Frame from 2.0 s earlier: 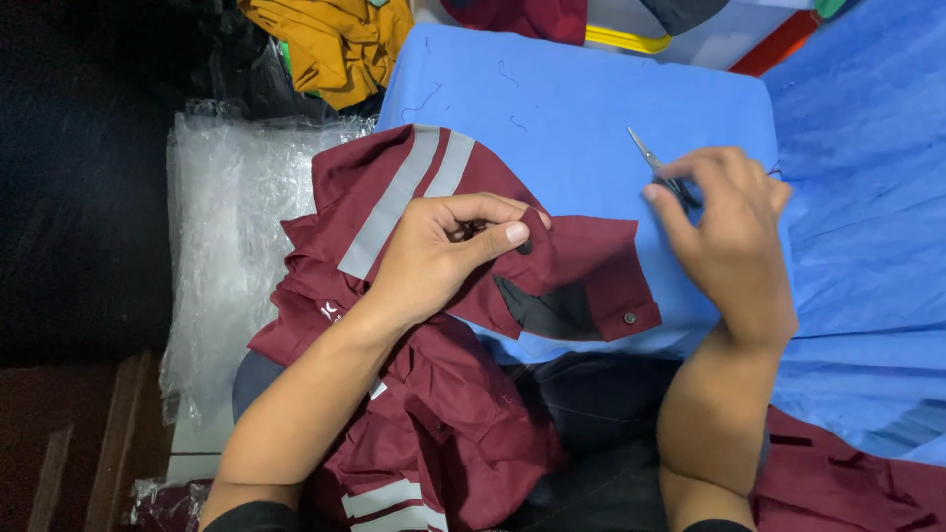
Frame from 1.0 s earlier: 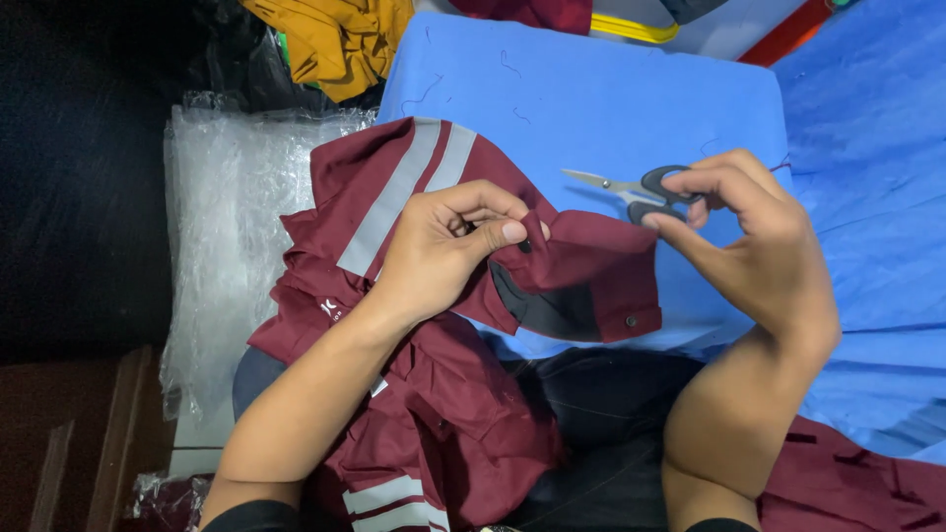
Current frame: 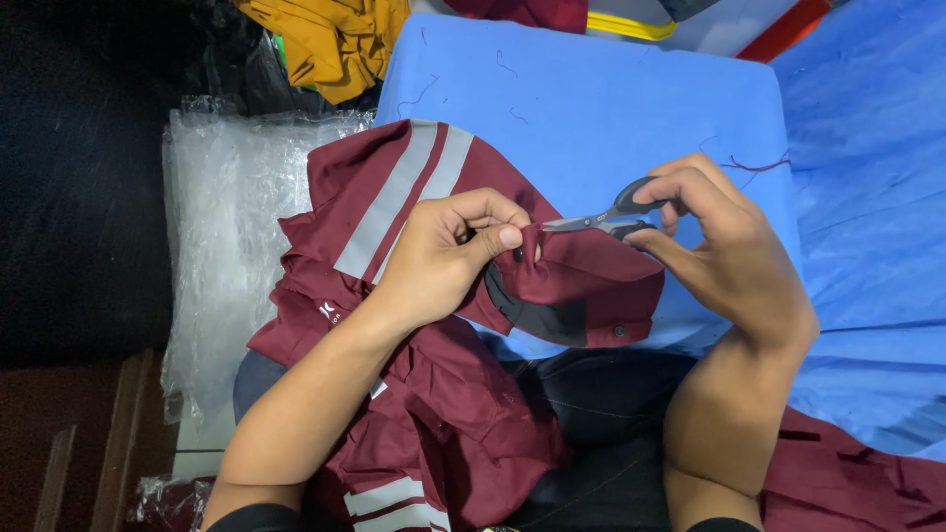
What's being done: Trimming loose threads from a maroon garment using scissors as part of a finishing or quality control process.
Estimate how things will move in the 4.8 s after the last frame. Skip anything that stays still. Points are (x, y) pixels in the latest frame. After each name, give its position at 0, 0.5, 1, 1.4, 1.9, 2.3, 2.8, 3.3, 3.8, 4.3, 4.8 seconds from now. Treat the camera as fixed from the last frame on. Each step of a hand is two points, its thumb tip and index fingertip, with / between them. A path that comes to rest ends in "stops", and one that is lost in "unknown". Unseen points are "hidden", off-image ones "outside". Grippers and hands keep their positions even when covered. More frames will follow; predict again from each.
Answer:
small scissors with dark handles: (609, 220) (604, 223) (602, 226) (608, 224) (650, 161) (641, 169) (641, 169) (639, 171) (652, 168) (629, 223) (617, 228)
left hand: (520, 229)/(528, 235) (519, 233)/(530, 237) (524, 235)/(530, 244) (525, 233)/(530, 239) (533, 237)/(535, 247) (535, 249)/(538, 253) (545, 255)/(542, 263) (542, 246)/(543, 250) (539, 247)/(518, 262) stops
right hand: (630, 234)/(638, 207) (626, 232)/(635, 208) (626, 234)/(631, 214) (629, 230)/(638, 209) (661, 187)/(671, 160) (668, 183)/(670, 164) (560, 252)/(550, 252) (653, 188)/(669, 166) (668, 199)/(686, 176) (654, 243)/(670, 210) (646, 239)/(655, 211)

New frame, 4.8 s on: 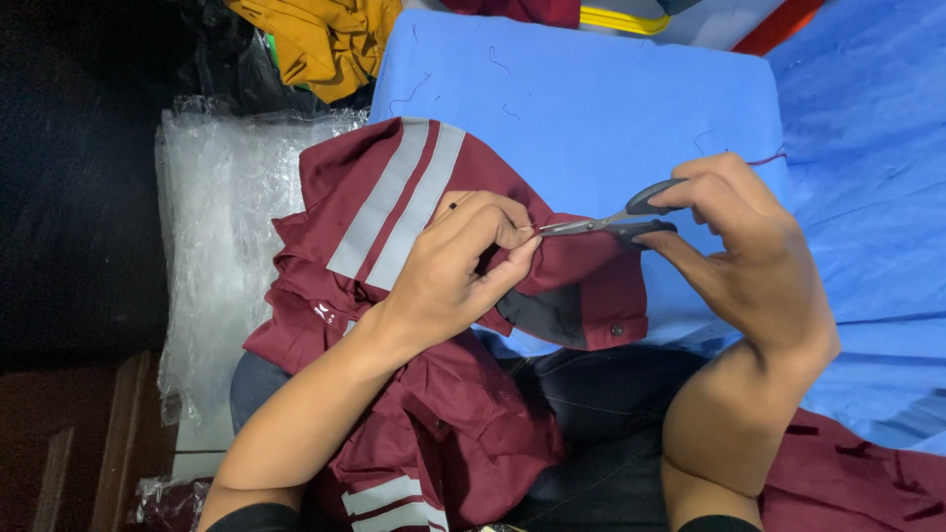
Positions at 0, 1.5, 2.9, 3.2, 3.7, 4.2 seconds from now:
small scissors with dark handles: (612, 225) (607, 222) (654, 167) (652, 162) (624, 184) (638, 187)
left hand: (534, 243)/(510, 254) (534, 243)/(512, 260) (531, 242)/(509, 256) (531, 233)/(518, 222) (526, 235)/(540, 197) (535, 240)/(528, 206)
right hand: (641, 236)/(650, 208) (636, 228)/(644, 206) (667, 185)/(697, 171) (664, 186)/(693, 172) (589, 237)/(563, 225) (581, 230)/(571, 217)

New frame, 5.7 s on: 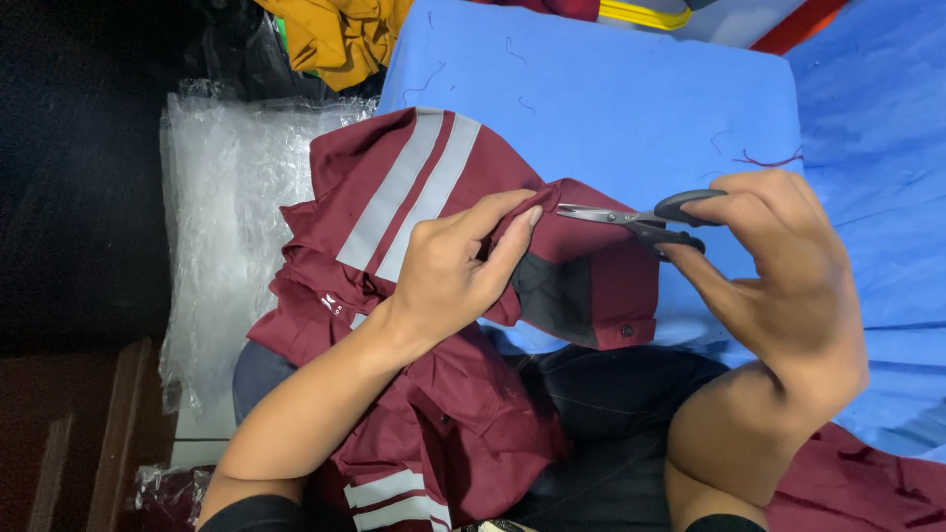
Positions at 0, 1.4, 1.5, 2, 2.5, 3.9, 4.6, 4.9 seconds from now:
left hand: (529, 220)/(534, 199) (531, 227)/(537, 213) (529, 227)/(539, 212) (529, 225)/(540, 212) (528, 226)/(537, 217) (523, 218)/(530, 193) (532, 222)/(539, 181) (529, 222)/(535, 183)
right hand: (663, 241)/(686, 210) (661, 226)/(672, 205) (660, 226)/(671, 206) (658, 228)/(668, 205) (655, 230)/(664, 211) (668, 223)/(683, 191) (656, 234)/(663, 206) (654, 239)/(660, 209)

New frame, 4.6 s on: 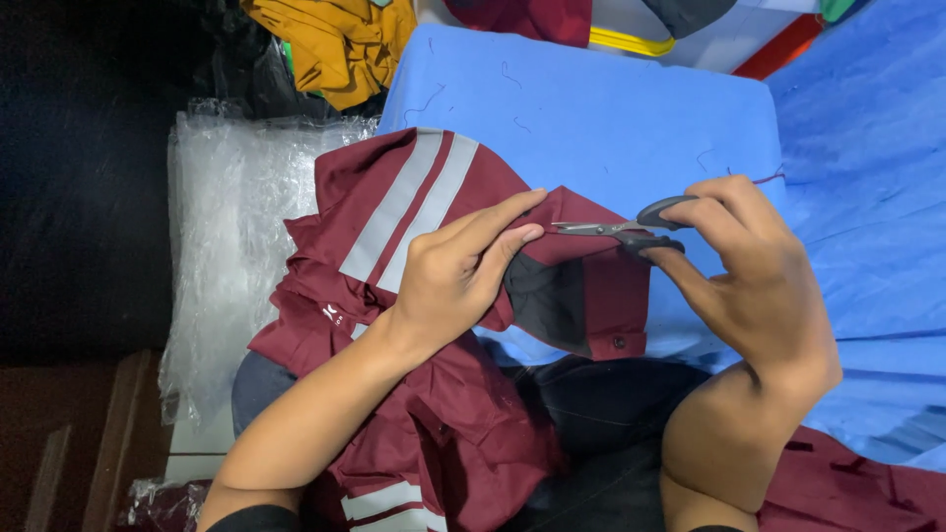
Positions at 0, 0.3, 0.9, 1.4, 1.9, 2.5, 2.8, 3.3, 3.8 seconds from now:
right hand: (647, 245)/(653, 219) (645, 250)/(650, 222) (651, 254)/(662, 226) (648, 265)/(654, 228) (649, 265)/(654, 229) (649, 265)/(656, 229) (648, 267)/(652, 232) (646, 266)/(653, 233) (650, 250)/(659, 231)

